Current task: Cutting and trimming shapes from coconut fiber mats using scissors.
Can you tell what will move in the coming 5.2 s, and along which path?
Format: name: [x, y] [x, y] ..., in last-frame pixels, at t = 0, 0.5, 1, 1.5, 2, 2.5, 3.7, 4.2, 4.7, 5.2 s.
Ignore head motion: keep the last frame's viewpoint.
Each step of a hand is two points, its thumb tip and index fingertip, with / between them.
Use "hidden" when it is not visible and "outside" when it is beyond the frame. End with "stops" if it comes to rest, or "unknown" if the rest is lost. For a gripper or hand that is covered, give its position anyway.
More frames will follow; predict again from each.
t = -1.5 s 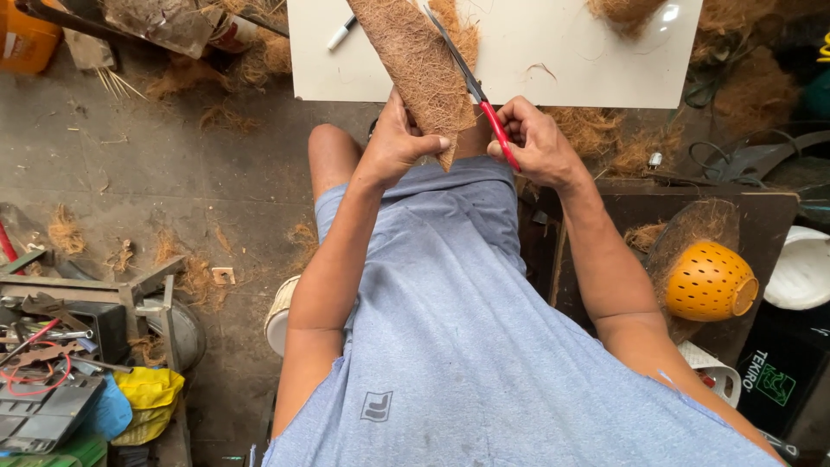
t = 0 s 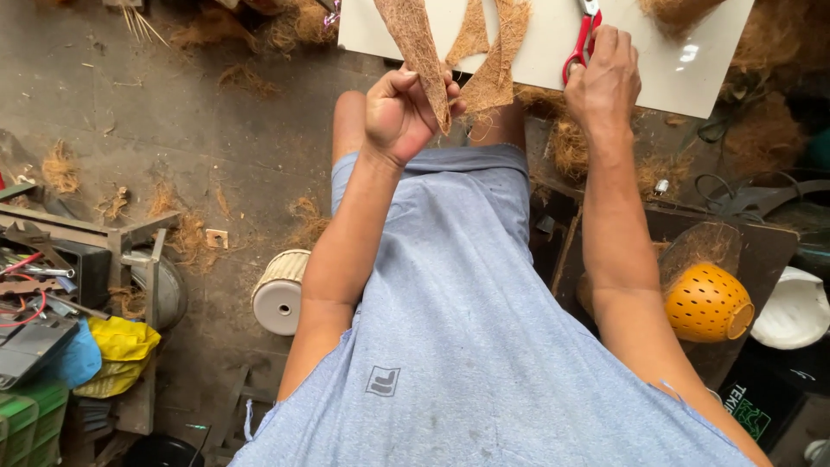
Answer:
red-handled scissors: [589, 22] [562, 38] stops
leaf-shaped coconut fiber piece: [415, 42] [408, 48] [406, 39] [460, 33] [452, 36] [444, 43] [432, 51] [440, 39] [423, 55] [441, 71]
left hand: [413, 77]/[439, 67] [405, 75]/[436, 59] [418, 71]/[428, 46] [471, 99]/[419, 39] [459, 98]/[442, 60] [444, 95]/[446, 99] [443, 97]/[421, 50] [427, 105]/[431, 67] [426, 83]/[395, 37] [424, 85]/[426, 54]
right hand: [588, 65]/[593, 43] [455, 121]/[446, 102] [459, 109]/[454, 83] [475, 91]/[466, 84] [471, 99]/[473, 85] [468, 96]/[469, 84] [459, 99]/[453, 99] [437, 100]/[442, 78] [453, 100]/[441, 95] [466, 68]/[455, 60]

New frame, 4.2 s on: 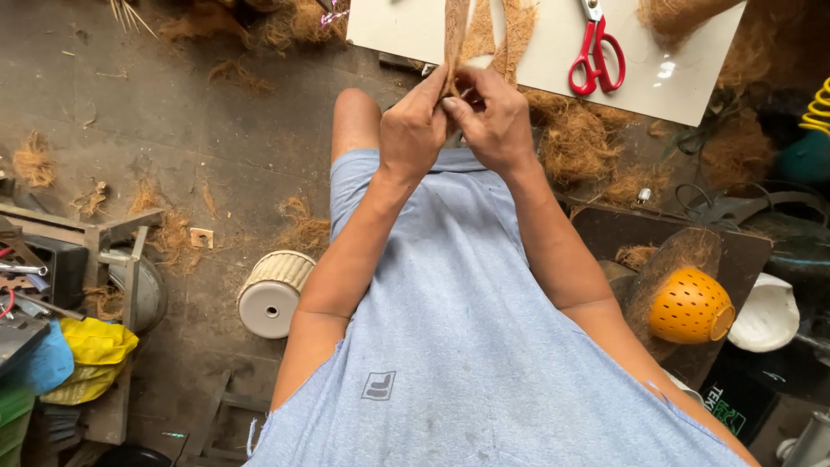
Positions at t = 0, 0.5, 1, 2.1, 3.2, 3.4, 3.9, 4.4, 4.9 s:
leaf-shaped coconut fiber piece: [454, 36] [437, 51] [453, 67] [457, 110] [464, 94] [462, 94] [440, 125] [443, 124] [450, 95]
left hand: [436, 101]/[442, 64] [437, 79]/[408, 32] [434, 81]/[437, 51] [432, 93]/[449, 70] [440, 91]/[443, 47] [435, 115]/[439, 105] [394, 95]/[425, 87] [402, 108]/[416, 114] [441, 144]/[429, 104]
right hand: [450, 95]/[455, 74] [467, 96]/[455, 90] [480, 65]/[469, 57] [477, 88]/[470, 67] [486, 76]/[486, 51] [490, 73]/[490, 42] [494, 124]/[457, 120] [494, 117]/[461, 112] [478, 108]/[472, 87]

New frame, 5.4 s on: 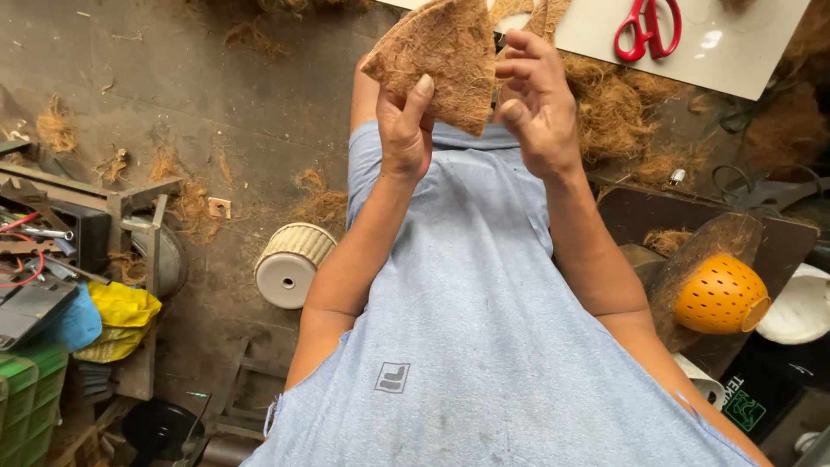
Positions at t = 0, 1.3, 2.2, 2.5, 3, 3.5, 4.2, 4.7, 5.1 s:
leaf-shaped coconut fiber piece: [441, 62] [446, 76] [440, 60] [446, 63] [451, 74] [451, 88] [464, 84] [448, 77] [454, 79]
left hand: [426, 80]/[414, 50] [432, 89]/[421, 65] [386, 68]/[396, 57] [394, 74]/[403, 72] [422, 89]/[418, 70] [434, 84]/[440, 72] [434, 87]/[440, 75] [418, 71]/[434, 57] [428, 77]/[427, 54]
right hand: [506, 105]/[495, 71] [481, 74]/[512, 63] [466, 100]/[496, 39] [473, 94]/[500, 36] [492, 93]/[501, 38] [479, 98]/[498, 47] [510, 69]/[520, 65] [475, 116]/[482, 113] [483, 96]/[488, 107]

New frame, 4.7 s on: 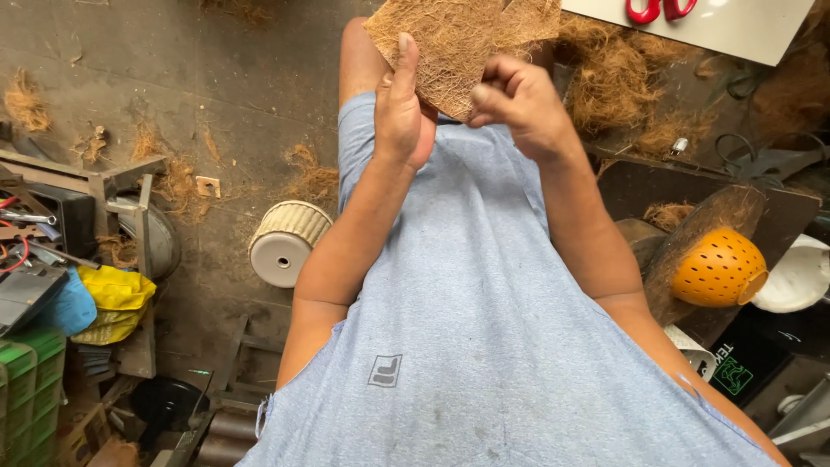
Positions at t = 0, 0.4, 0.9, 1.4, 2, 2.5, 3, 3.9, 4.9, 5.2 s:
red-handled scissors: [660, 5] [660, 5] [660, 5] [660, 5] [660, 5] outside outside outside [497, 66] [497, 61]
leaf-shaped coconut fiber piece: [441, 47] [447, 49] [464, 57] outside outside outside outside outside outside outside
left hand: [408, 40]/[425, 23] [419, 47]/[418, 20] [437, 56]/[446, 41] [460, 36]/[459, 22] [473, 28]/[473, 9] outside/[429, 17] outside [471, 3]/outside outside outside
right hand: [470, 90]/[478, 86] [480, 68]/[484, 79] [503, 34]/[511, 52] [527, 22]/[534, 4] [512, 23]/[522, 41] outside [655, 2]/outside [487, 1]/outside [494, 119]/[497, 50] [494, 119]/[500, 56]

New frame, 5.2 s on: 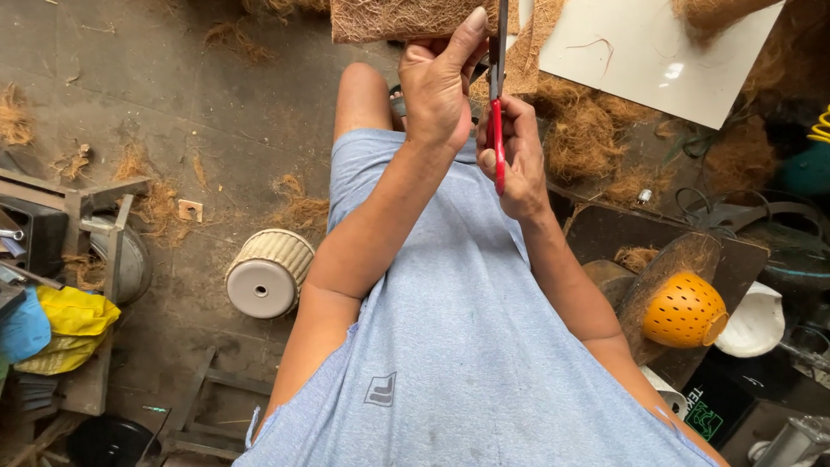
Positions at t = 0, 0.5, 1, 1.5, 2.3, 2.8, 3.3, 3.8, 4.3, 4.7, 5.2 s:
red-handled scissors: [495, 101] [495, 103] [504, 103] [512, 104] [512, 105] [514, 100] [511, 94] [514, 95] [521, 79] [526, 63] [529, 61]
leaf-shaped coconut fiber piece: [412, 17] [410, 19] [425, 20] [435, 20] [443, 19] [449, 16] [449, 17] [449, 17] outside outside outside
left hand: [480, 19]/[472, 17] [481, 22]/[475, 18] [493, 37]/[486, 43] [497, 54]/[483, 72] [498, 68]/[485, 78] [500, 68]/[486, 81] [478, 44]/[454, 79] [478, 45]/[461, 67] [483, 30]/[475, 36] [493, 7]/outside [486, 30]/[474, 19]
right hand: [483, 156]/[489, 104] [481, 153]/[493, 110] [493, 158]/[502, 113] [499, 160]/[508, 116] [498, 161]/[509, 116] [499, 154]/[512, 114] [497, 149]/[508, 107] [497, 148]/[510, 110] [503, 136]/[514, 99] [509, 127]/[523, 79] [515, 124]/[525, 75]

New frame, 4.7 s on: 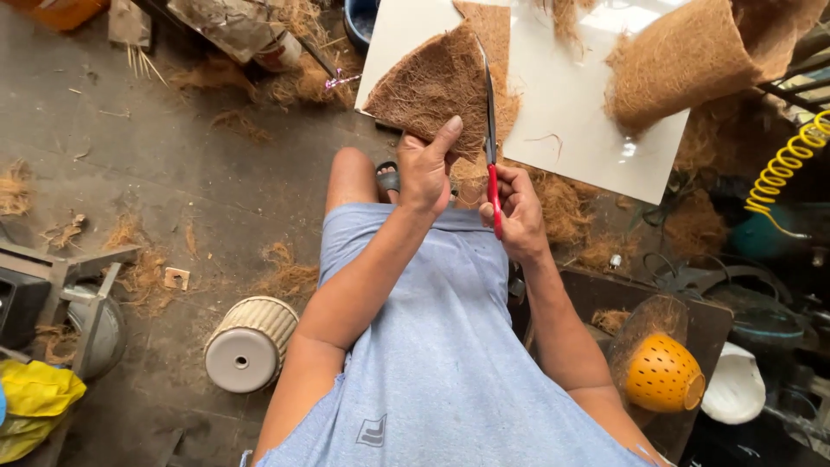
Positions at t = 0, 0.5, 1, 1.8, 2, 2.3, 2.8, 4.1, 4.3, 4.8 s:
red-handled scissors: [492, 158] [493, 157] [494, 159] [504, 141] [541, 116] [553, 103] [539, 99] [476, 182] stops
leaf-shaped coconut fiber piece: [436, 88] [437, 92] [437, 93] [443, 96] [455, 107] [464, 141] [454, 105] [419, 106] stops
left hand: [463, 117]/[451, 111] [459, 130]/[449, 122] [459, 131]/[449, 121] [462, 124]/[449, 115] [457, 137]/[449, 115] [446, 167]/[450, 149] [457, 147]/[458, 141] [463, 120]/[448, 142] [465, 120]/[463, 127] [468, 121]/[429, 145]
right hand: [481, 207]/[491, 169] [485, 205]/[492, 166] [485, 207]/[494, 167] [496, 184]/[502, 150] [524, 162]/[533, 128] [515, 150]/[544, 106] [492, 127]/[537, 96] [465, 224]/[472, 190] stops

